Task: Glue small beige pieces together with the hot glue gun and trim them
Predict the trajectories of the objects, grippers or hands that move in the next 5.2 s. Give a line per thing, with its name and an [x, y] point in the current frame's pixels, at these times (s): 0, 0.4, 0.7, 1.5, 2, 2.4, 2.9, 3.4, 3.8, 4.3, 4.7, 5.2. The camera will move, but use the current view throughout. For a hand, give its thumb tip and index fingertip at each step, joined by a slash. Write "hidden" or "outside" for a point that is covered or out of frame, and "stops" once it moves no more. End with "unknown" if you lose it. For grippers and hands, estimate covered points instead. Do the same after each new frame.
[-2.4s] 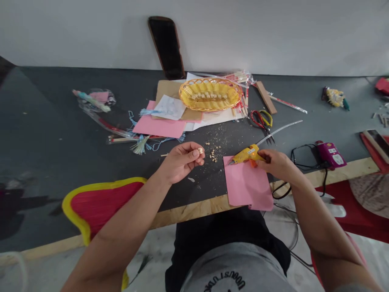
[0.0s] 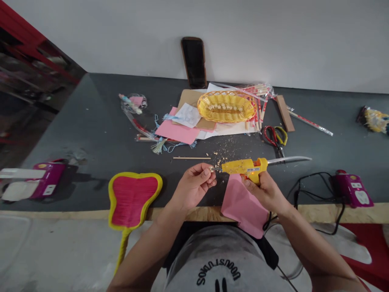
yellow hot glue gun: [249, 168] [249, 169] [250, 169] [252, 167] [264, 153] [267, 150] [270, 145] stops
small cluster of beige pieces: [211, 169] [213, 170] [212, 170] [209, 166] [204, 170] [207, 173] [206, 175] [208, 175] [208, 176] [207, 173] [202, 170] [205, 172]
left hand: [212, 171]/[211, 173] [213, 171]/[209, 174] [213, 172]/[210, 175] [211, 169]/[209, 170] [204, 172]/[204, 173] [207, 175]/[206, 175] [207, 178]/[205, 179] [208, 178]/[207, 179] [208, 178]/[208, 179] [206, 176]/[205, 177] [202, 172]/[201, 173] [205, 174]/[205, 175]

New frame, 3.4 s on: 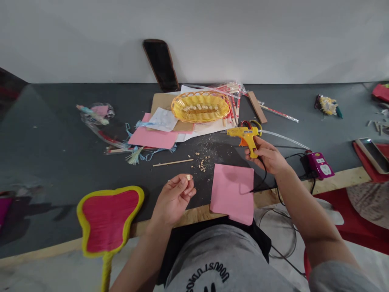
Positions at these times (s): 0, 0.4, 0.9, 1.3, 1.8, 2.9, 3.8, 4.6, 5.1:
small cluster of beige pieces: [189, 177] [190, 177] [188, 175] [183, 173] [186, 174] [200, 184] [200, 187] [199, 189] [201, 198]
left hand: [189, 179]/[189, 181] [189, 179]/[190, 180] [187, 177]/[187, 179] [182, 175]/[183, 176] [186, 176]/[186, 177] [200, 187]/[198, 188] [200, 190]/[197, 191] [201, 191]/[199, 193] [204, 202]/[199, 202]
right hand: [253, 152]/[247, 140] [251, 152]/[246, 141] [232, 151]/[228, 151] [202, 160]/[199, 162] [200, 161]/[198, 165] [204, 184]/[199, 184] [202, 194]/[196, 184] [203, 193]/[193, 188] [203, 197]/[199, 198]

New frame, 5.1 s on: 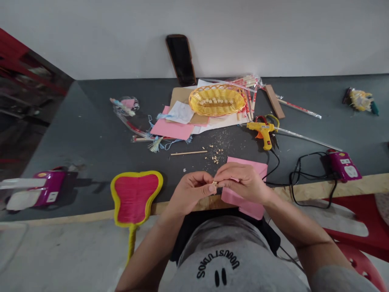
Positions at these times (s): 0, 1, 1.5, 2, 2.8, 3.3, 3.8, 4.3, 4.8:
left hand: [218, 188]/[212, 188] [217, 189]/[213, 189] [216, 188]/[215, 193] [217, 189]/[215, 196] [215, 181]/[214, 186] [216, 182]/[213, 186] [217, 182]/[214, 182] [217, 181]/[215, 181] [210, 177]/[211, 185]
right hand: [217, 183]/[213, 184] [217, 191]/[208, 182] [220, 190]/[210, 185] [220, 190]/[212, 189] [217, 186]/[211, 180] stops

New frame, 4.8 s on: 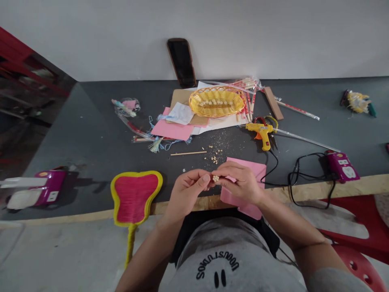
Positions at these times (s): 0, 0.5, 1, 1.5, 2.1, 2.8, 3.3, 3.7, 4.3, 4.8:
small cluster of beige pieces: [216, 178] [215, 178] [214, 175] [212, 177] [212, 175] [215, 177] [225, 166] [228, 157] [217, 161] [215, 163]
left hand: [209, 177]/[210, 185] [213, 179]/[210, 181] [212, 179]/[212, 174] [211, 182]/[209, 173] [212, 176]/[211, 175] [213, 178]/[212, 180] [226, 165]/[223, 170] [230, 157]/[226, 163] [219, 164]/[217, 165] [214, 163]/[213, 167]
right hand: [216, 181]/[210, 176] [214, 183]/[207, 176] [215, 181]/[213, 174] [216, 180]/[211, 175] [224, 170]/[223, 176] [217, 180]/[211, 175] [227, 166]/[221, 162] [230, 158]/[225, 155] [221, 162]/[212, 157] [218, 164]/[207, 160]

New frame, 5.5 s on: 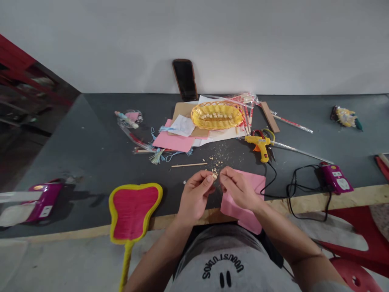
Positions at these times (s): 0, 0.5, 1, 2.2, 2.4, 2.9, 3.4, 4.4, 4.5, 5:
small cluster of beige pieces: [215, 175] [214, 180] [216, 179] [222, 170] [224, 171] [219, 170] [221, 172] [230, 113] [227, 114] [227, 116]
left hand: [214, 177]/[214, 179] [213, 179]/[213, 185] [219, 183]/[215, 183] [208, 170]/[208, 179] [203, 167]/[205, 175] [229, 184]/[227, 190] [208, 170]/[210, 169] [195, 164]/[198, 166] stops
right hand: [220, 176]/[223, 186] [223, 177]/[220, 174] [219, 180]/[212, 178] [221, 174]/[219, 170] [225, 173]/[219, 170] [220, 171]/[218, 167] [223, 173]/[217, 169] [232, 114]/[229, 116] [230, 113]/[227, 115] [229, 117]/[229, 119]

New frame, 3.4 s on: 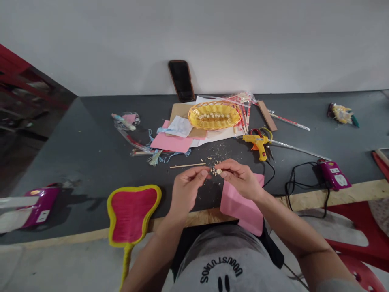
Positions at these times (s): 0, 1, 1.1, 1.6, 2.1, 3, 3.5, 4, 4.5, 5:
small cluster of beige pieces: [219, 171] [227, 113] [224, 113] [224, 115] stops
left hand: [206, 170]/[207, 169] [192, 165]/[195, 167] [192, 164]/[194, 167] [194, 164]/[197, 167] [192, 163]/[195, 164] [179, 176]/[182, 173] [177, 182]/[180, 180] [187, 181]/[191, 178] [217, 180]/[221, 180] [225, 179]/[226, 185]
right hand: [220, 173]/[214, 169] [229, 113]/[226, 115] [227, 113]/[224, 114] [226, 116]/[226, 118] [223, 116]/[220, 115] [203, 196]/[204, 194] [200, 197]/[199, 197] [202, 186]/[202, 191] [217, 184]/[223, 183] [229, 176]/[224, 178]

